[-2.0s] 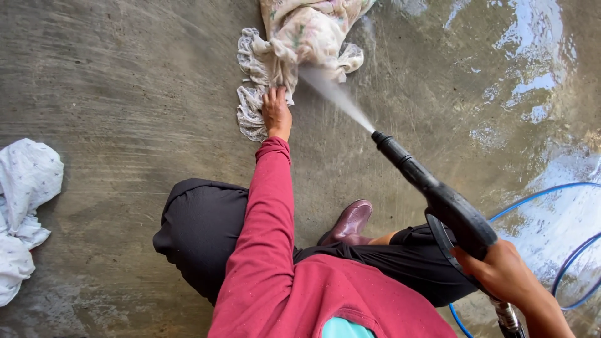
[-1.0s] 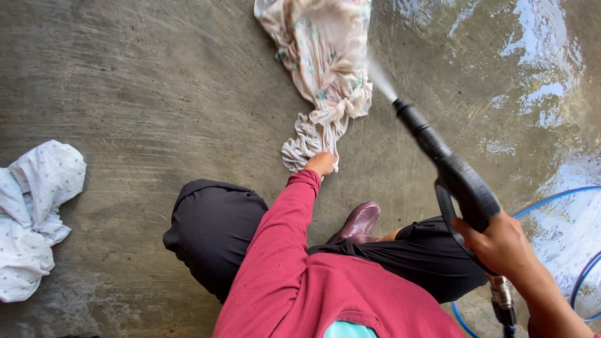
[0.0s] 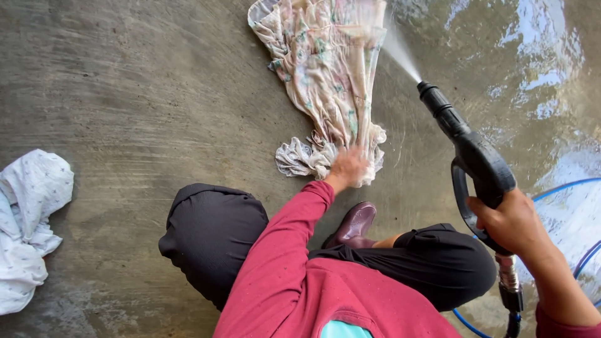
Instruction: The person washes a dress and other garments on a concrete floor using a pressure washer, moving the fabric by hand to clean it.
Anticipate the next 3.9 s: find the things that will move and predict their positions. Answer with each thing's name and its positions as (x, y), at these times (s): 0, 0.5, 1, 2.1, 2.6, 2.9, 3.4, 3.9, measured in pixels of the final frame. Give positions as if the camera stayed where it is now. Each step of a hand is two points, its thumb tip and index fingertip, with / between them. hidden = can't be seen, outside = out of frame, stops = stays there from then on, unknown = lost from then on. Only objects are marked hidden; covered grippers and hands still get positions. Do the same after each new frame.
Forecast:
black pressure washer gun: (479, 161) (476, 173) (417, 196) (434, 166) (407, 156) (408, 161) (462, 161) (481, 154)
left hand: (361, 165)/(361, 166) (333, 165)/(341, 158) (332, 167)/(340, 167) (329, 164)/(341, 165) (327, 163)/(340, 166) (327, 163)/(341, 164) (331, 164)/(338, 164) (356, 169)/(362, 146)
right hand: (473, 203)/(480, 224) (475, 214)/(485, 216) (431, 231)/(427, 188) (440, 204)/(450, 191) (414, 194)/(418, 159) (413, 198)/(419, 165) (461, 199)/(472, 199) (478, 194)/(486, 186)

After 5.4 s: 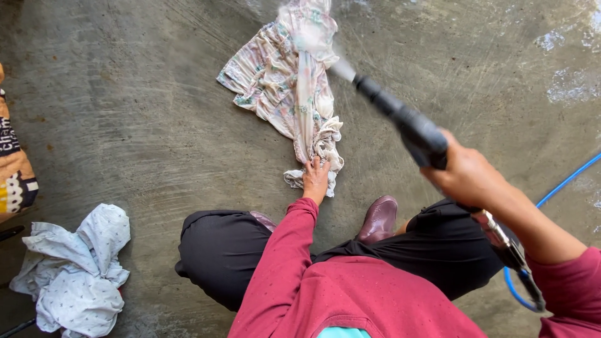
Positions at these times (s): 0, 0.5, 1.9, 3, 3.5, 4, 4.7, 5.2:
floral dress: (293, 86) (293, 89) (285, 84) (284, 81) (282, 83) (284, 80) (287, 59) (294, 86)
black pressure washer gun: (417, 130) (412, 157) (373, 190) (365, 185) (386, 163) (407, 138) (431, 124) (419, 119)
left hand: (321, 170)/(327, 163) (314, 162)/(322, 152) (319, 156)/(303, 132) (316, 158)/(301, 132) (313, 157)/(302, 133) (312, 151)/(302, 133) (290, 120)/(286, 111) (270, 154)/(270, 142)
right hand: (426, 172)/(431, 131) (427, 196)/(426, 151) (399, 228)/(384, 186) (393, 216)/(378, 180) (405, 199)/(399, 158) (414, 176)/(421, 152) (433, 162)/(435, 145) (414, 150)/(422, 116)

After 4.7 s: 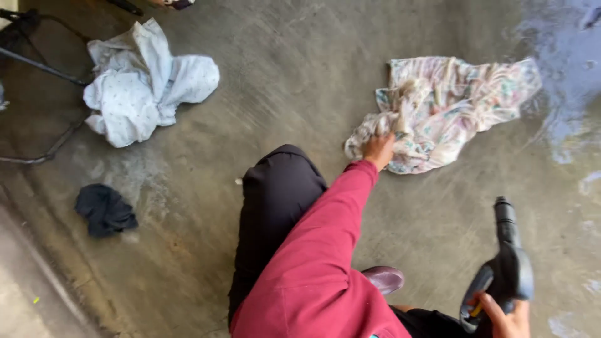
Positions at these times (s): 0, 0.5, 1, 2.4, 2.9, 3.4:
floral dress: (437, 108) (424, 132) (412, 127) hidden hidden hidden
black pressure washer gun: (509, 268) (508, 257) (498, 257) (474, 243) (440, 236) (410, 230)
white patterned ruffled top: (164, 77) (164, 77) (164, 77) (164, 77) (164, 77) (226, 95)
white patterned pants: (122, 108) (122, 108) (122, 108) (122, 108) (122, 108) (152, 104)
left hand: (388, 149)/(391, 140) (356, 160)/(362, 152) (390, 159)/(390, 157) (226, 111)/(226, 103) (191, 120)/(184, 112) (300, 135)/(302, 127)
right hand: (482, 296)/(493, 285) (484, 275)/(512, 257) (480, 267)/(515, 254) (453, 255)/(473, 247) unknown

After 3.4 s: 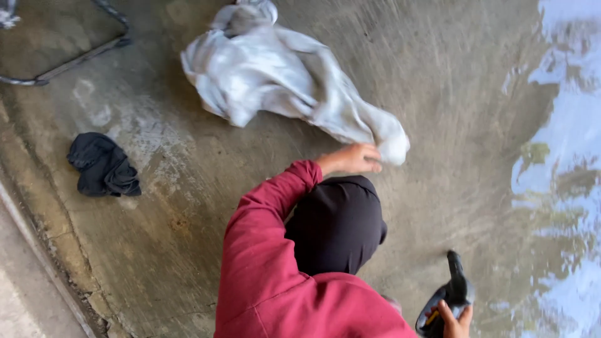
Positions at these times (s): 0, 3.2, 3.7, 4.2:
black pressure washer gun: (454, 293) (470, 306) stops
white patterned ruffled top: (315, 89) outside outside outside
white patterned pants: (230, 73) (328, 120) stops
left hand: (379, 160)/(380, 151) (523, 257)/(539, 249) outside outside
right hand: (442, 300)/(457, 294) outside unknown

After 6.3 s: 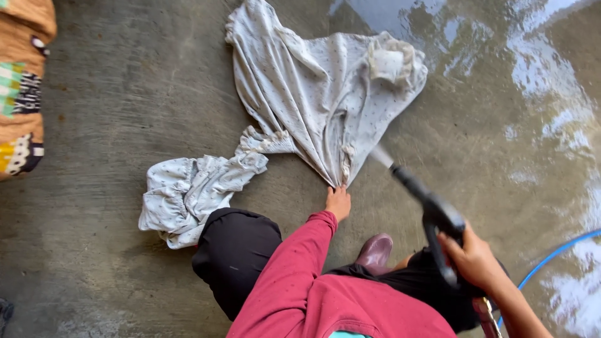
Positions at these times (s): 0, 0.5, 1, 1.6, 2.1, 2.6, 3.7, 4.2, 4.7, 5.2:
black pressure washer gun: (439, 216) (463, 213) (446, 212) (487, 177) (441, 207) (419, 204) (389, 203) (402, 182) (423, 151) (460, 136)
left hand: (347, 199)/(347, 192) (346, 201)/(345, 197) (345, 201)/(347, 197) (352, 207)/(345, 197) (353, 211)/(347, 201) (346, 201)/(345, 189) (342, 196)/(344, 191) (340, 197)/(343, 192) (343, 198)/(344, 193) (342, 193)/(345, 191)
right hand: (446, 234)/(453, 229) (461, 235)/(468, 246) (443, 239)/(450, 240) (485, 196)/(488, 211) (447, 230)/(454, 233) (427, 229)/(432, 206) (393, 228)/(394, 191) (405, 206)/(414, 169) (424, 178)/(434, 191) (454, 160)/(462, 163)

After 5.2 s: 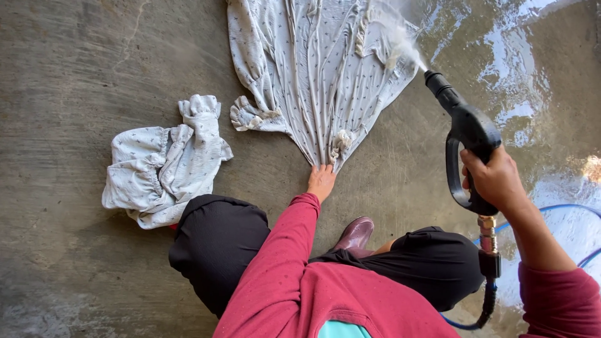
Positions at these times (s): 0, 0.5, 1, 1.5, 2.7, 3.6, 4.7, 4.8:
black pressure washer gun: (473, 131) (464, 158) (444, 195) (449, 216) (440, 242) (422, 157) (394, 149) (391, 166)
white patterned ruffled top: (319, 69) (319, 72) (318, 79) (319, 86) (321, 100) (324, 79) (324, 116) (322, 117)
left hand: (331, 177)/(333, 175) (331, 172)/(332, 173) (327, 171)/(331, 169) (326, 175)/(329, 174) (325, 180)/(326, 181) (344, 188)/(347, 188) (317, 182)/(320, 178) (315, 180)/(318, 177)
right hand: (463, 156)/(469, 159) (463, 181)/(470, 194) (448, 221)/(452, 202) (452, 243)/(458, 233) (447, 269)/(447, 247) (422, 184)/(427, 183) (395, 183)/(400, 143) (397, 191)/(396, 156)

